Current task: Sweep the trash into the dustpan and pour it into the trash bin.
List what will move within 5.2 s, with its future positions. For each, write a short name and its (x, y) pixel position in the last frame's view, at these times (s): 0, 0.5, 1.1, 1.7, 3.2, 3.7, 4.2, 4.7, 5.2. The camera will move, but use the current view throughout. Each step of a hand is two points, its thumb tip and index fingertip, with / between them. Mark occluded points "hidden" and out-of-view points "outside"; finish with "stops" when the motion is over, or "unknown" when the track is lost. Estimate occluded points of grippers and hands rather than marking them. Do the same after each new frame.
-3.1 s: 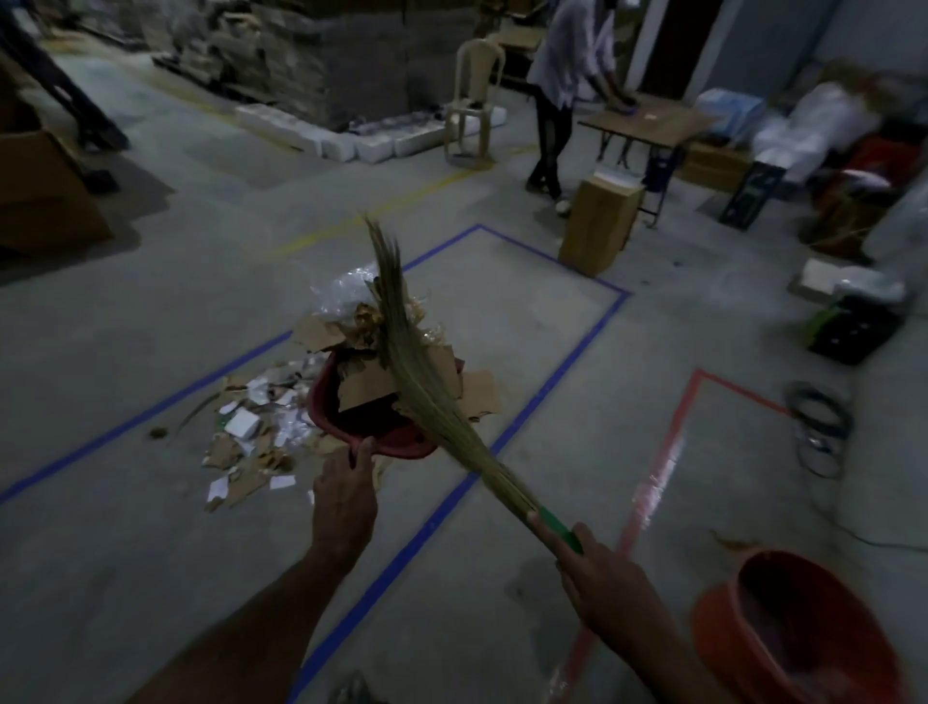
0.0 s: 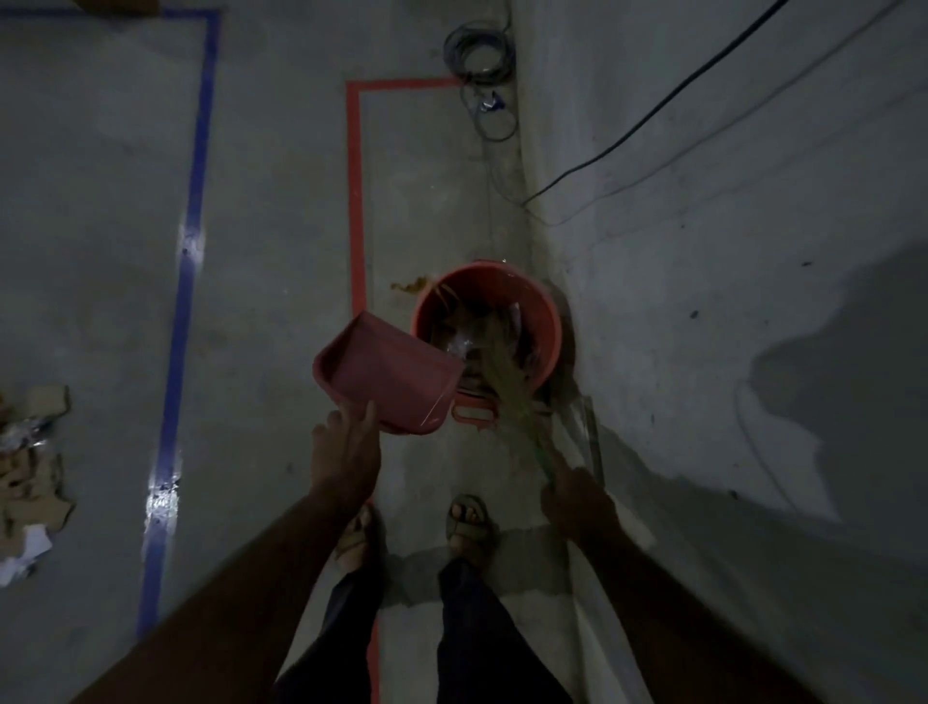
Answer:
red plastic dustpan: (387, 375) (308, 370) outside outside outside outside outside outside outside
grass broom with green handle: (519, 399) (459, 379) outside outside outside outside outside outside outside
pile of cardboard and paper scraps: (29, 479) (29, 479) (29, 479) (29, 479) (29, 479) (29, 479) (29, 479) (29, 479) outside
left hand: (360, 440)/(364, 406) (274, 493)/(280, 447) outside outside outside outside outside outside outside
right hand: (546, 478)/(552, 454) (541, 537)/(532, 491) (145, 571)/(107, 512) outside outside outside outside outside outside

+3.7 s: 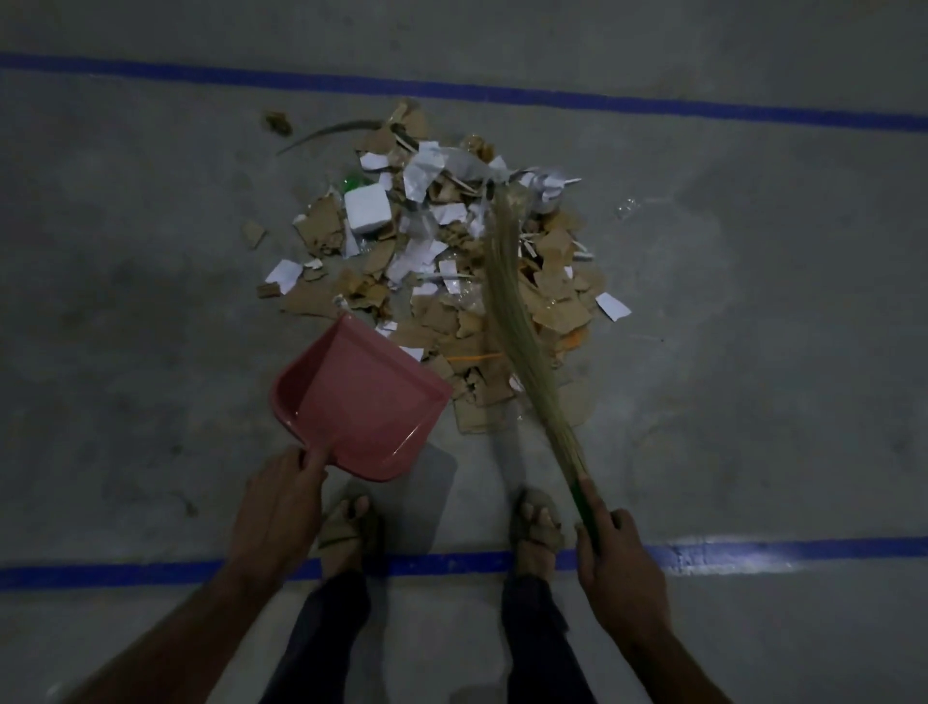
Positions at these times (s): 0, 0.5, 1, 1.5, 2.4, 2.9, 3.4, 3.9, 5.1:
red plastic dustpan: (361, 399) (462, 417) (443, 382) (465, 367) (482, 367) (483, 384) (467, 376) (474, 394) outside
grass broom with green handle: (536, 375) (629, 369) (614, 337) (568, 360) (574, 357) (558, 390) (558, 409) (620, 467) hidden
pile of cardboard and paper scraps: (438, 264) (438, 264) (438, 264) (449, 264) (454, 269) (460, 272) (445, 254) stops
left hand: (307, 489)/(324, 454) (449, 499)/(432, 472) (407, 431)/(410, 415) (423, 417)/(434, 396) (446, 399)/(452, 390) (462, 425)/(469, 405) (463, 452)/(462, 417) (481, 502)/(473, 455) outside
right hand: (580, 529)/(587, 472) (691, 504)/(693, 447) (667, 448)/(666, 403) (644, 444)/(631, 404) (646, 429)/(630, 392) (640, 504)/(628, 455) (680, 582)/(660, 527) outside/(815, 692) unknown

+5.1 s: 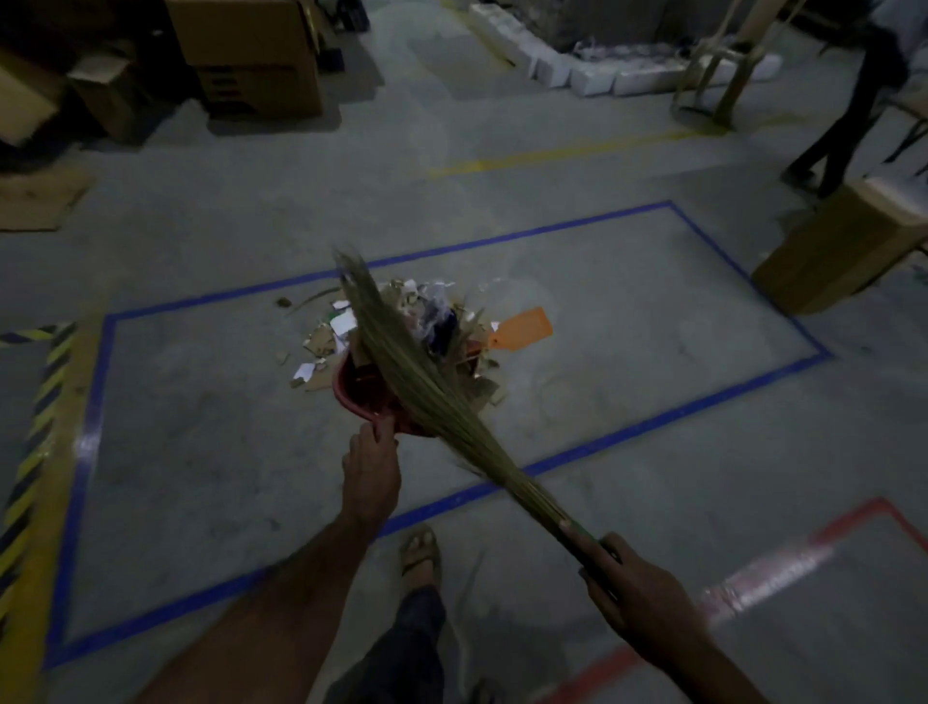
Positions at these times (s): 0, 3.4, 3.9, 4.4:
red plastic dustpan: (386, 386) outside outside outside
grass broom with green handle: (457, 421) outside outside outside
left hand: (388, 451)/(385, 427) outside outside outside
right hand: (586, 590)/(567, 522) outside outside outside

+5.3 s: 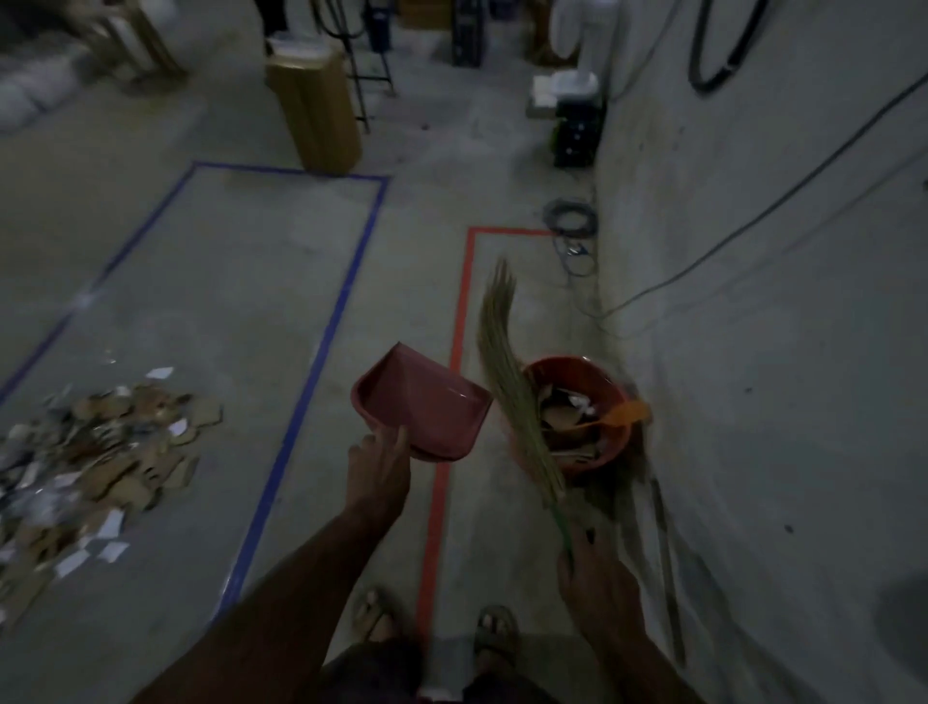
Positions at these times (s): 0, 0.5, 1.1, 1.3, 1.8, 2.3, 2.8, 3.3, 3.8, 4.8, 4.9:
red plastic dustpan: (420, 405) (115, 487) outside outside outside outside outside outside outside outside outside
grass broom with green handle: (522, 409) (226, 424) outside outside outside outside outside outside (26, 537) outside outside
pile of cardboard and paper scraps: (90, 472) (90, 472) (90, 472) (90, 472) (90, 472) (90, 472) (90, 472) (55, 472) (32, 473) outside outside
left hand: (394, 460)/(399, 422) (111, 586)/(105, 544) outside outside outside outside outside outside outside outside outside
right hand: (559, 583)/(564, 521) (331, 520)/(313, 471) (39, 587)/outside (12, 564)/outside outside outside outside (44, 491)/(42, 484) (89, 493)/(74, 493) (25, 521)/(16, 514) (27, 518)/(10, 512)

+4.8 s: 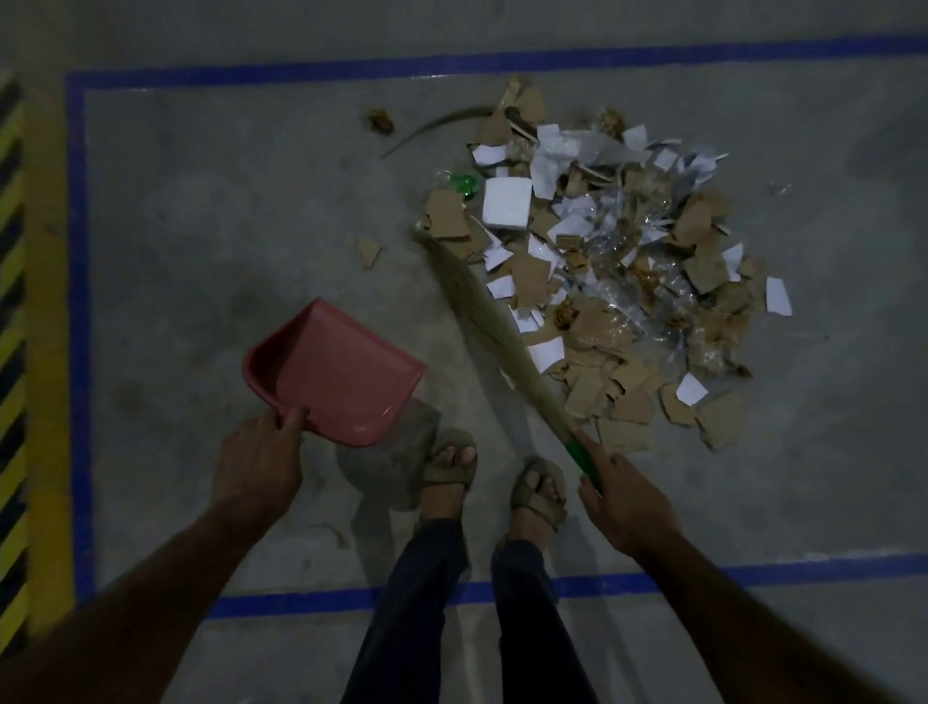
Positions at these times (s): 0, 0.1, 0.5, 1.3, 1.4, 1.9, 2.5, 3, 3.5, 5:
red plastic dustpan: (334, 375) (317, 374) (281, 374) (358, 280) (360, 282) (461, 292) (549, 352) (558, 402) (571, 397) (312, 222)
grass broom with green handle: (508, 348) (502, 353) (332, 295) (512, 334) (519, 372) (718, 418) (765, 503) (819, 572) (696, 477) (359, 100)
pile of cardboard and paper scraps: (602, 269) (599, 264) (568, 254) (618, 230) (624, 234) (655, 240) (703, 264) (705, 304) (681, 296) (594, 179)
left hand: (291, 446)/(293, 421) (274, 462)/(278, 428) (238, 448)/(242, 420) (313, 357)/(325, 328) (311, 358)/(323, 330) (405, 365)/(415, 338) (478, 411)/(489, 386) (480, 469)/(496, 443) (501, 450)/(517, 429) (266, 295)/(281, 273)
right hand: (578, 471)/(581, 425) (590, 496)/(590, 444) (424, 384)/(412, 345) (604, 498)/(603, 442) (631, 499)/(624, 445) (883, 571)/(853, 504) (874, 702)/(863, 640) outside (671, 589)/(699, 550) (411, 212)/(412, 172)

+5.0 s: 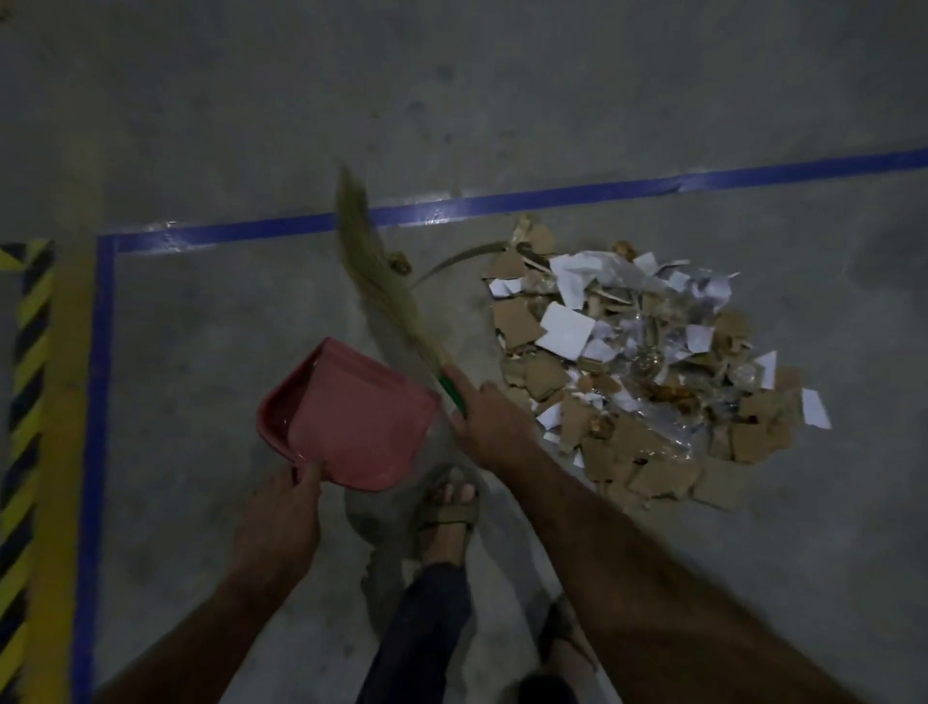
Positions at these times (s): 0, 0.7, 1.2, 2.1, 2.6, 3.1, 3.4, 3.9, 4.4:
red plastic dustpan: (348, 415) (415, 402) (511, 433) (506, 361) (563, 355) (565, 393) (592, 404) (608, 429) (658, 453)
grass broom with green handle: (394, 302) (596, 417) (713, 465) (714, 353) (658, 389) (769, 397) (746, 444) (692, 484) (766, 521)
pile of cardboard and paper scraps: (638, 370) (665, 357) (711, 392) (677, 386) (695, 371) (698, 372) (695, 375) (720, 390) (803, 429)
left hand: (303, 507)/(317, 474) (363, 476)/(378, 448) (447, 498)/(462, 476) (450, 374)/(459, 366) (510, 377)/(523, 367) (513, 413)/(526, 398) (542, 423)/(556, 409) (564, 470)/(581, 451) (622, 542)/(642, 501)
right hand: (450, 404)/(449, 361) (660, 599)/(666, 534) (791, 685)/(830, 626) (797, 474)/(776, 425) (760, 524)/(742, 473) (815, 570)/(831, 520) (802, 573)/(803, 523) (759, 657)/(756, 606) outside

